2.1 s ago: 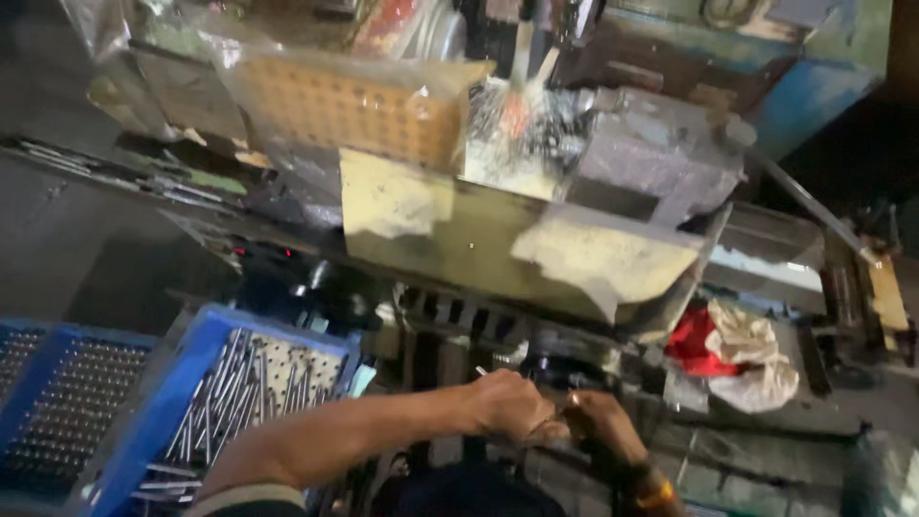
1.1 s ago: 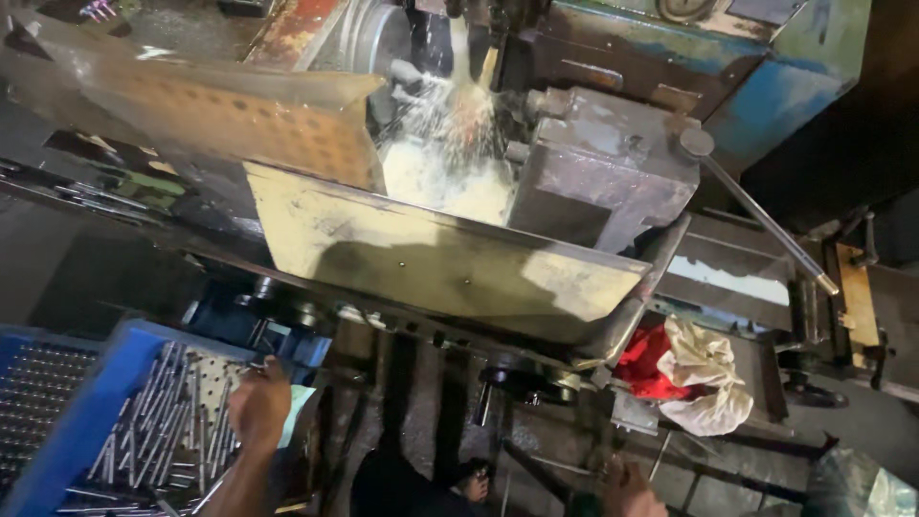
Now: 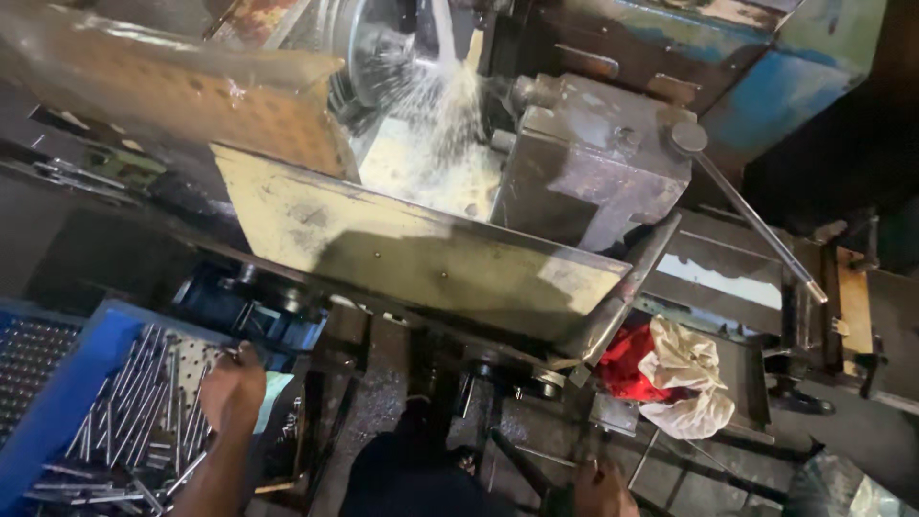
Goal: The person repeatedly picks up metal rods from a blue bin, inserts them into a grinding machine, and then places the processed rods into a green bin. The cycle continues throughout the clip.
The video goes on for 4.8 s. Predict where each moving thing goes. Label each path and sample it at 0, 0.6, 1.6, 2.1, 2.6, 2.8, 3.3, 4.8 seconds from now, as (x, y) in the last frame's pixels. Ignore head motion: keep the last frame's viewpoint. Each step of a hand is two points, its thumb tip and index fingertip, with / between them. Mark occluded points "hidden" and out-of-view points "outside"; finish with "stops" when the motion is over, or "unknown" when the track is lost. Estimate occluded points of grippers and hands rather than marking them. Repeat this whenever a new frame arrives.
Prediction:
steel rod: (225, 352) (222, 340) (493, 115) (472, 99) (454, 86) (464, 84) (466, 88) (438, 69)
steel rod: (438, 66) (438, 66) (438, 66) (477, 98) (471, 99) (469, 100) (463, 101) hidden
small metal drive clamp: hidden hidden hidden hidden (419, 72) (428, 71) (429, 75) (405, 58)
small metal drive clamp: hidden hidden (423, 61) (438, 74) (422, 92) (428, 95) (425, 101) (518, 26)
left hand: (245, 342)/(236, 364) (243, 334)/(235, 358) (463, 37)/(475, 61) (468, 64)/(470, 73) (438, 71)/(438, 75) (438, 73)/(441, 75) (439, 70)/(442, 75) (582, 52)/(581, 79)
right hand: (588, 455)/(598, 462) (588, 437)/(596, 446) (656, 319)/(655, 296) (763, 282)/(810, 265) (776, 262)/(811, 264) (775, 270)/(806, 259) (781, 304)/(837, 299) (588, 458)/(598, 444)

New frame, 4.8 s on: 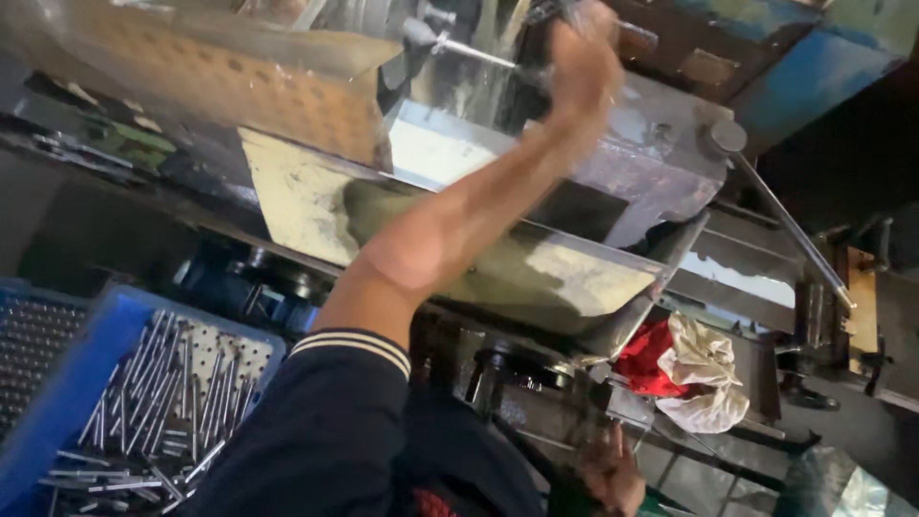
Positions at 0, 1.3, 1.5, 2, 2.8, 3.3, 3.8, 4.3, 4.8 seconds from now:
small metal drive clamp: (563, 11) hidden hidden hidden hidden outside (638, 491) (390, 377) (211, 470)
left hand: (627, 41)/(622, 70) outside outside outside outside outside (661, 468)/(647, 481) (398, 348)/(391, 373) (175, 465)/(203, 466)
right hand: (599, 448)/(609, 434) outside outside outside outside outside outside outside (338, 416)/(340, 406)

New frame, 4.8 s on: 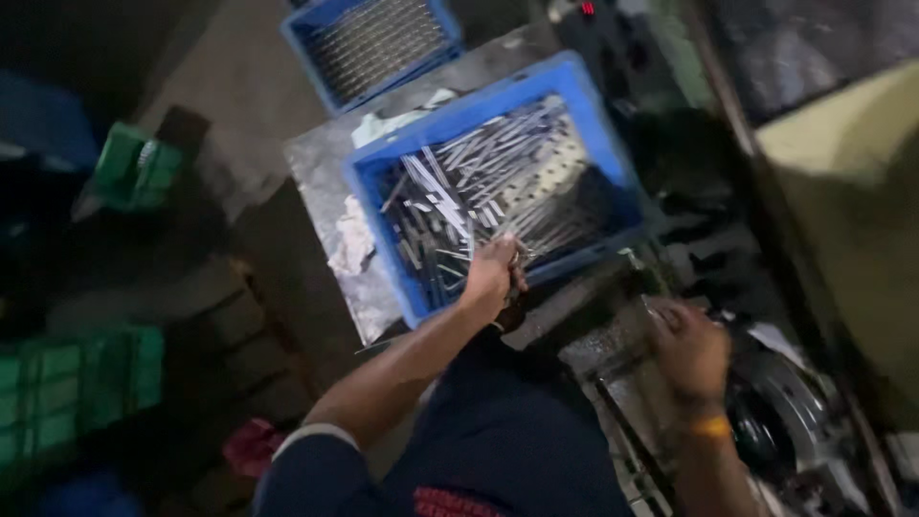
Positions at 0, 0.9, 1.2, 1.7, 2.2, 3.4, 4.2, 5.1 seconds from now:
steel rod: hidden (586, 228) (691, 305) (849, 475) (859, 503) outside outside outside
small metal drive clamp: (514, 256) (522, 223) (677, 267) (824, 446) hidden outside hidden hidden
left hand: (507, 232)/(520, 250) (523, 229)/(535, 224) (652, 254)/(672, 281) (811, 409)/(793, 430) outside outside outside outside
right hand: (656, 317)/(655, 307) (568, 236)/(573, 232) (673, 305)/(671, 299) (883, 506)/(841, 479) outside outside outside outside

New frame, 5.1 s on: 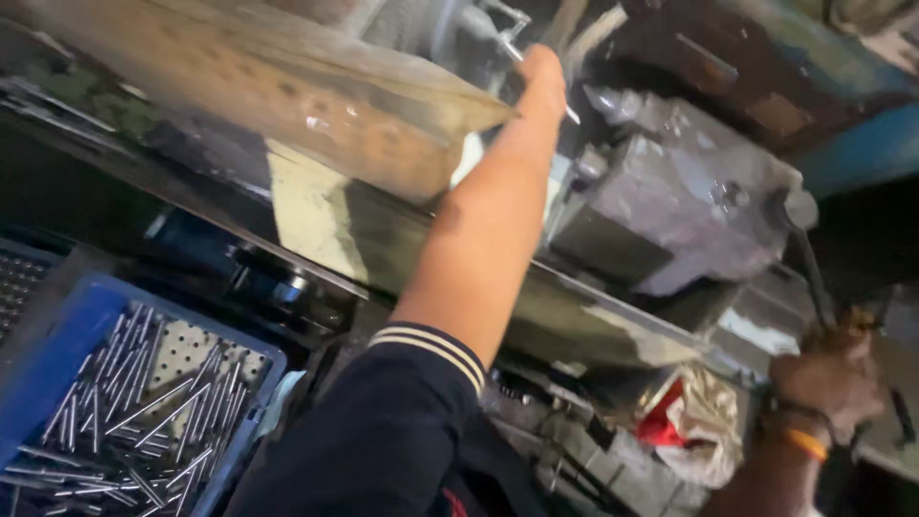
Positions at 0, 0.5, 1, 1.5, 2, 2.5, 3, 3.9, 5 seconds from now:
long steel tailstock lever: (821, 294) (838, 283) (847, 301) (857, 322) (857, 322) (857, 322) hidden hidden hidden
steel rod: (546, 83) (545, 73) (543, 62) hidden hidden hidden outside outside outside
steel rod: (564, 82) (553, 63) (553, 49) (550, 61) (550, 61) hidden hidden hidden hidden
small metal drive clamp: (508, 39) (491, 55) (489, 44) (478, 64) (582, 318) outside hidden hidden outside
left hand: (533, 33)/(540, 32) (522, 31)/(522, 32) (516, 24)/(521, 23) (521, 26)/(526, 30) (830, 213)/(818, 215) outside outside outside outside
right hand: (813, 349)/(874, 336) (827, 307)/(855, 337) unknown

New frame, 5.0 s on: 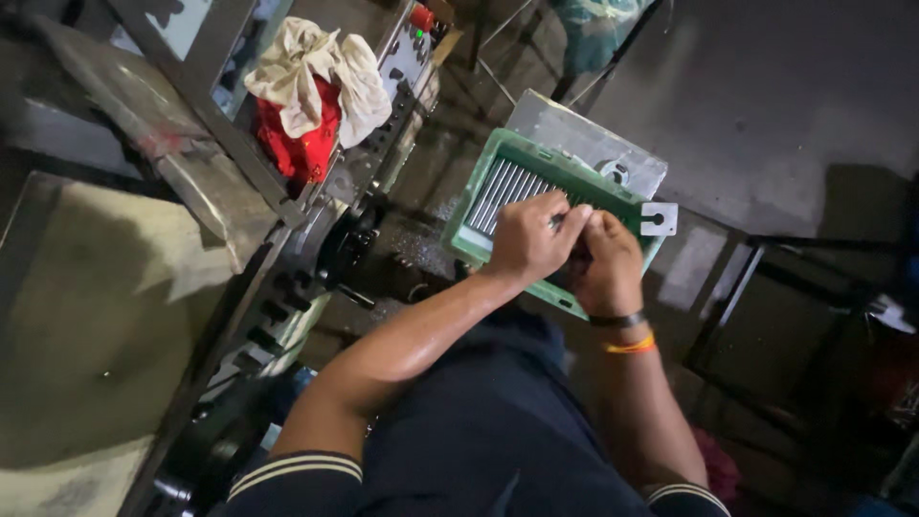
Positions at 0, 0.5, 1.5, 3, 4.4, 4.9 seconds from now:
steel rod: (577, 241) (626, 173) hidden hidden hidden hidden
small metal drive clamp: (557, 221) (604, 157) (244, 394) outside (295, 469) hidden
left hand: (588, 203)/(562, 218) (608, 108)/(595, 141) (219, 392)/(238, 405) outside (289, 480)/(302, 475) outside
right hand: (600, 214)/(583, 224) (621, 172)/(631, 194) (566, 257)/(577, 254) outside (296, 393)/(319, 393) (406, 194)/(423, 178)

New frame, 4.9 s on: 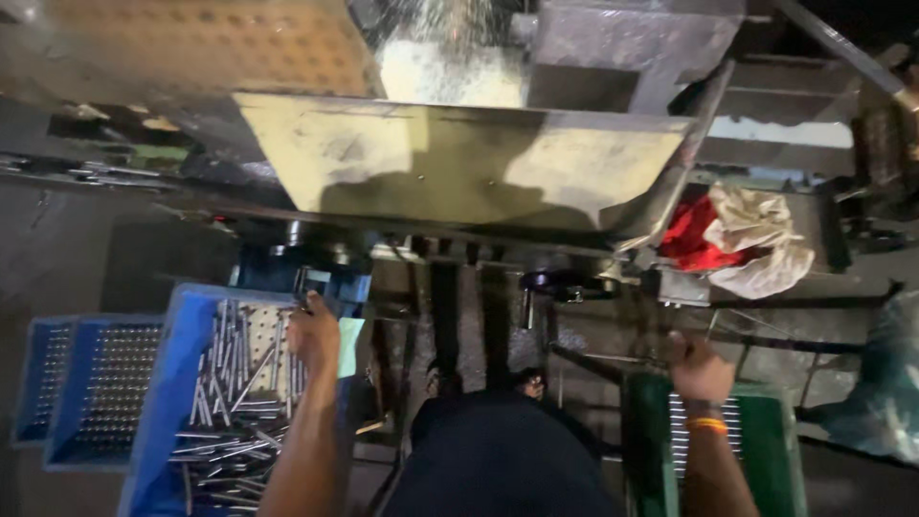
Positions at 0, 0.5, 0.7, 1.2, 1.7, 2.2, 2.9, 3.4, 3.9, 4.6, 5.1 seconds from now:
long steel tailstock lever: (840, 46) (840, 46) (840, 46) (840, 46) (822, 56) (839, 28) (840, 46) (843, 48) (843, 48) hidden hidden
steel rod: hidden hidden hidden hidden outside outside outside hidden hidden (864, 365) outside
steel rod: (302, 284) (323, 273) (331, 259) outside outside outside outside outside outside hidden hidden
small metal drive clamp: hidden hidden hidden hidden outside outside outside (430, 6) (567, 99) (898, 324) hidden
left hand: (312, 291)/(310, 312) (311, 285)/(307, 307) (319, 255)/(309, 272) outside outside outside outside outside unknown
right hand: (671, 331)/(683, 338) (667, 329)/(676, 340) (690, 330)/(693, 335) (733, 225)/(733, 217) (846, 115)/(895, 87) (849, 101)/(872, 97) (864, 141)/outside (736, 280)/(754, 266) (691, 324)/(676, 301) outside outside

